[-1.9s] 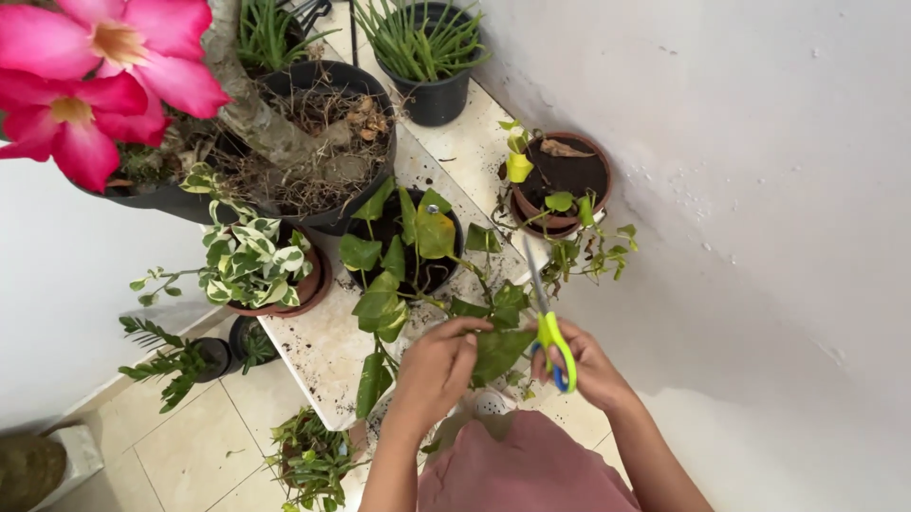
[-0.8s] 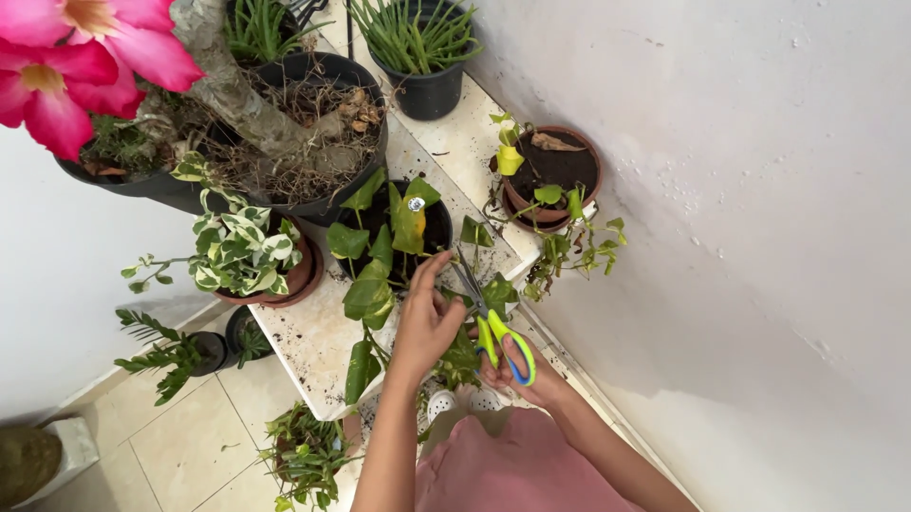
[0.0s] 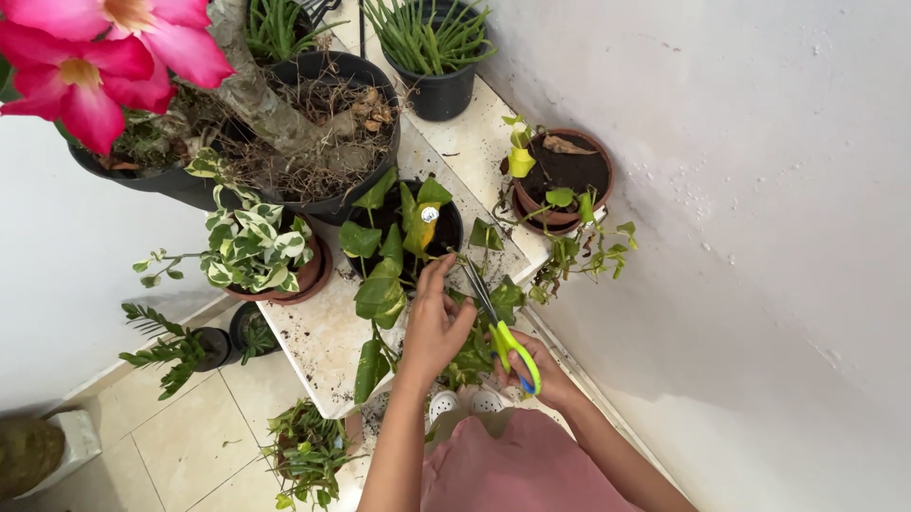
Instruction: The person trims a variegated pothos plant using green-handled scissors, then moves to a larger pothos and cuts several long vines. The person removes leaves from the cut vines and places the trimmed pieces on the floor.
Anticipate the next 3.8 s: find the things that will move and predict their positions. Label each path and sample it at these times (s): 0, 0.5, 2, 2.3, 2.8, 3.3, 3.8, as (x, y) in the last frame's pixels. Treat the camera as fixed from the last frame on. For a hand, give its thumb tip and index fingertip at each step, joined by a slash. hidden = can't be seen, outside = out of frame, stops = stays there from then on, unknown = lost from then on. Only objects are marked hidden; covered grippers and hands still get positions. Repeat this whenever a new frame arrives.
green-handled scissors: (500, 330) (496, 316) (508, 339) (510, 336) (512, 329) (509, 329) (532, 348)
yellowing pothos leaf with sticker: (421, 228) (419, 227) (520, 218) (518, 213) (519, 209) (521, 212) (500, 206)
left hand: (467, 304)/(452, 261) (465, 305)/(450, 262) (489, 257)/(486, 255) (489, 252)/(487, 250) (489, 250)/(490, 249) (494, 257)/(495, 252) (482, 266)/(486, 262)
right hand: (508, 347)/(491, 347) (497, 335)/(498, 342) (503, 358)/(509, 334) (500, 357)/(511, 330) (511, 349)/(518, 318) (513, 349)/(517, 320) (519, 371)/(522, 333)

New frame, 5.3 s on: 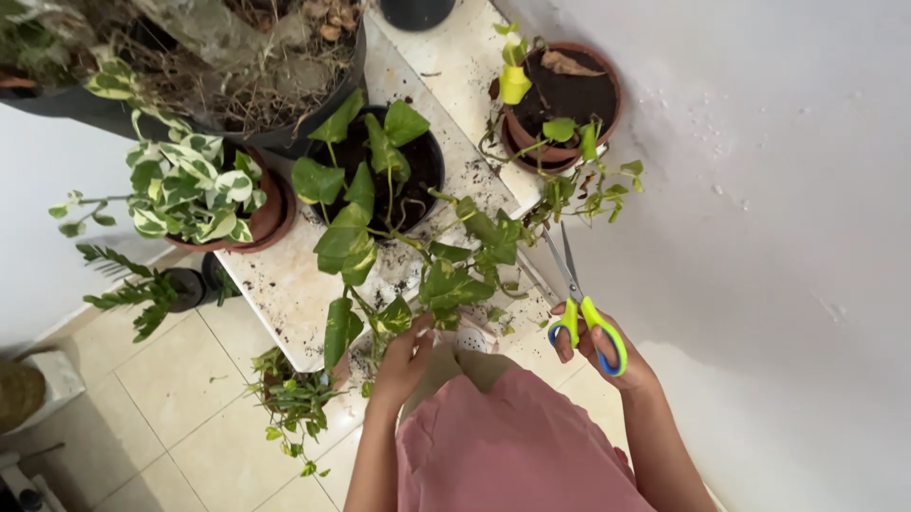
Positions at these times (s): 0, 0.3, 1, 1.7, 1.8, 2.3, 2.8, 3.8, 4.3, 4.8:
green-handled scissors: (578, 303) (567, 305) (553, 342) (576, 443) (574, 450) (578, 474) (578, 494) (554, 337) (535, 311) (528, 303)
long variegated pothos vine cutting: hidden hidden (442, 358) (441, 399) (453, 412) (443, 438) (453, 447) (466, 323) (481, 314) (484, 320)
left hand: (431, 333)/(432, 320) (457, 312)/(449, 300) (440, 323)/(441, 317) (436, 414)/(446, 381) (447, 426)/(454, 392) (448, 462)/(453, 438) (462, 482)/(461, 449) (466, 356)/(456, 341) (463, 279)/(450, 280) (472, 294)/(467, 292)
right hand: (596, 327)/(554, 308) (587, 328)/(546, 314) (569, 365)/(533, 344) (593, 468)/(554, 440) (592, 475)/(553, 447) (594, 499)/(556, 470) outside/(560, 481) (560, 353)/(543, 346) (544, 332)/(525, 314) (539, 324)/(519, 307)

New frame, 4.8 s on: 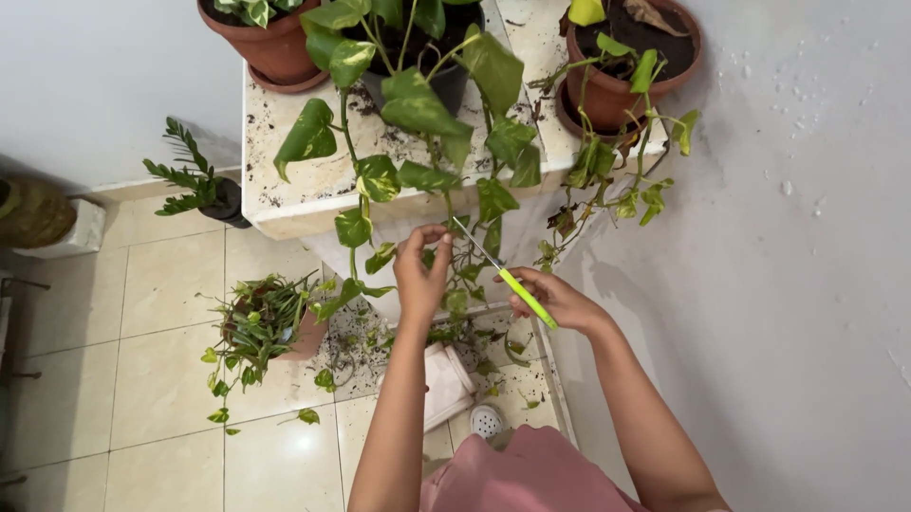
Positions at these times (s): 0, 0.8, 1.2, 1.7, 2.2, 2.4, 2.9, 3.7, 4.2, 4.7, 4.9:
green-handled scissors: (507, 274) (507, 307) (517, 329) (521, 335) (513, 311) (496, 281) (469, 269) (470, 270) (473, 263) (482, 316) (456, 364)
long variegated pothos vine cutting: (451, 277) (440, 329) (444, 336) (448, 333) (444, 342) (440, 342) (436, 344) (436, 343) (434, 346) (397, 373) (341, 389)
left hand: (450, 237)/(446, 233) (442, 304)/(441, 280) (438, 315)/(439, 301) (430, 346)/(443, 317) (444, 357)/(455, 356) (437, 364)/(452, 360) (432, 369)/(451, 364) (433, 366)/(450, 363) (431, 371)/(447, 372) (394, 380)/(410, 368) (329, 371)/(344, 359)
right hand: (508, 300)/(495, 279) (513, 331)/(494, 315) (518, 354)/(502, 334) (524, 352)/(508, 348) (514, 338)/(500, 312) (499, 308)/(487, 283) (477, 298)/(465, 274) (476, 296)/(463, 268) (478, 296)/(466, 274) (473, 346)/(466, 319) (446, 397)/(441, 365)

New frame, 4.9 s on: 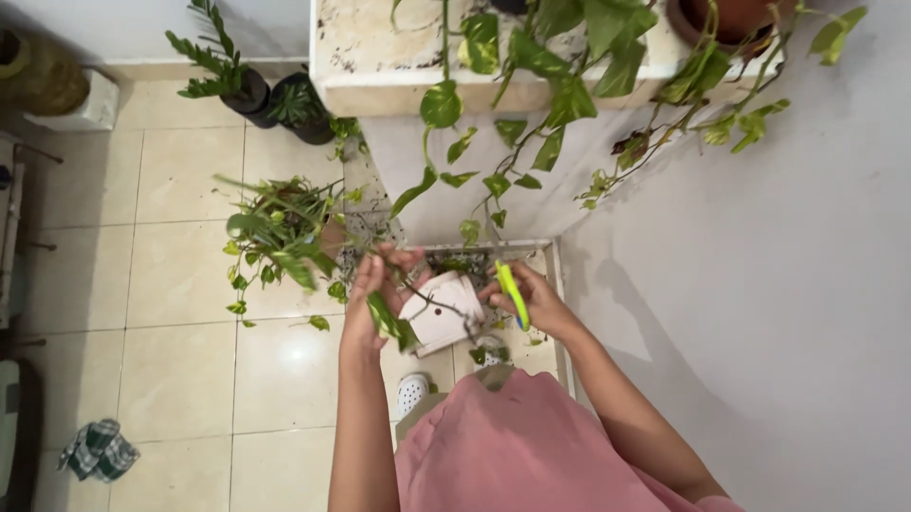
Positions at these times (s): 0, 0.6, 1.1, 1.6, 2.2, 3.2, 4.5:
green-handled scissors: (504, 270) (410, 289) (357, 310) (329, 325) (482, 345) (604, 285) (622, 253)
long variegated pothos vine cutting: (387, 277) (348, 323) (364, 364) (273, 310) (367, 277) stops
thin small-leaved pothos vine cutting: (498, 185) (498, 185) (498, 185) (498, 185) (498, 185) (505, 200) (508, 210)
left hand: (379, 257)/(394, 248) (293, 295)/(313, 281) (374, 369)/(367, 350) (296, 338)/(282, 315) (385, 306)/(396, 296) (536, 152)/(524, 142) (552, 176)/(538, 165)
right hand: (490, 301)/(488, 270) (398, 324)/(397, 302) (342, 343)/(348, 317) (327, 352)/(337, 317) (471, 358)/(473, 339) (601, 301)/(590, 281) (614, 275)/(605, 246)

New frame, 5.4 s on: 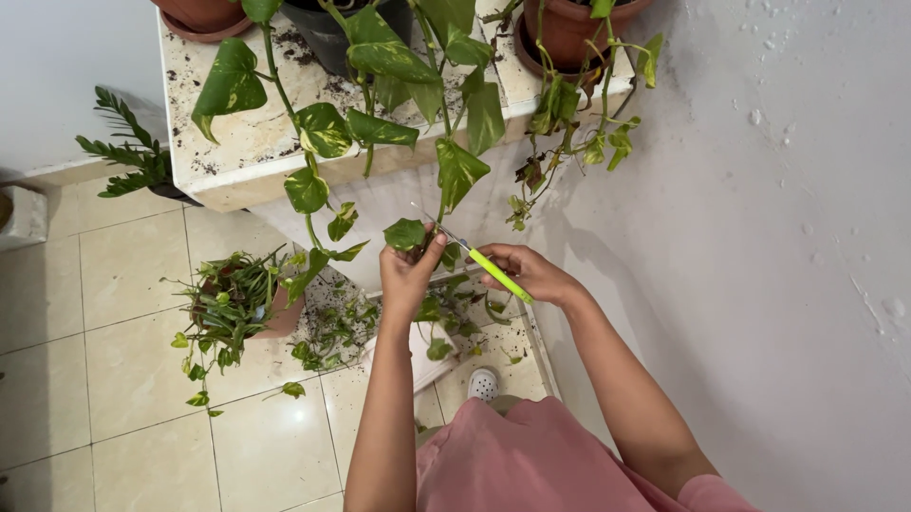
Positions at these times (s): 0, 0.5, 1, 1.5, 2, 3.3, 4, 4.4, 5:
green-handled scissors: (474, 255) (471, 254) (468, 258) (478, 280) (423, 327) (395, 390) (425, 263) (410, 247) (390, 227)
thin small-leaved pothos vine cutting: (430, 273) (428, 275) (425, 277) (425, 284) (425, 319) (288, 406) stops
left hand: (446, 236)/(435, 223) (434, 232)/(430, 222) (428, 229)/(428, 221) (417, 261)/(418, 249) (384, 322)/(381, 307) (249, 363)/(259, 346) (331, 202)/(335, 199) (320, 215)/(331, 216) (319, 220)/(325, 203)
right hand: (476, 280)/(465, 258) (471, 276)/(460, 255) (467, 282)/(459, 258) (470, 310)/(465, 279) (407, 367)/(416, 330) (378, 415)/(388, 386) (420, 293)/(418, 261) (415, 272)/(403, 258) (400, 249)/(386, 244)

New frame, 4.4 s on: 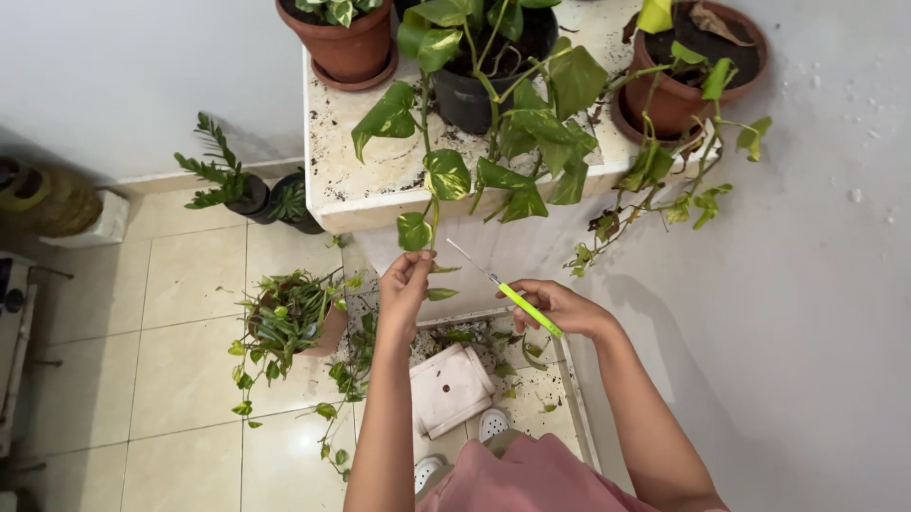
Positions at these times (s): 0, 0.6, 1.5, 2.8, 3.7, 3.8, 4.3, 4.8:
green-handled scissors: (505, 289) (490, 270) (529, 319) (567, 255) (538, 207) (539, 197) (596, 152) (615, 144)
left hand: (428, 253)/(435, 254) (427, 256)/(432, 242) (405, 342)/(411, 330) (440, 160)/(451, 129) (452, 144)/(452, 149) (466, 136)/(458, 142) (422, 99)/(454, 111) (494, 79)/(517, 69)
right hand: (511, 313)/(496, 298) (500, 290)/(483, 284) (535, 342)/(519, 331) (578, 277)/(545, 269) (550, 221)/(512, 226) (550, 211)/(512, 217) (609, 166)/(559, 178) (635, 151)/(581, 172)

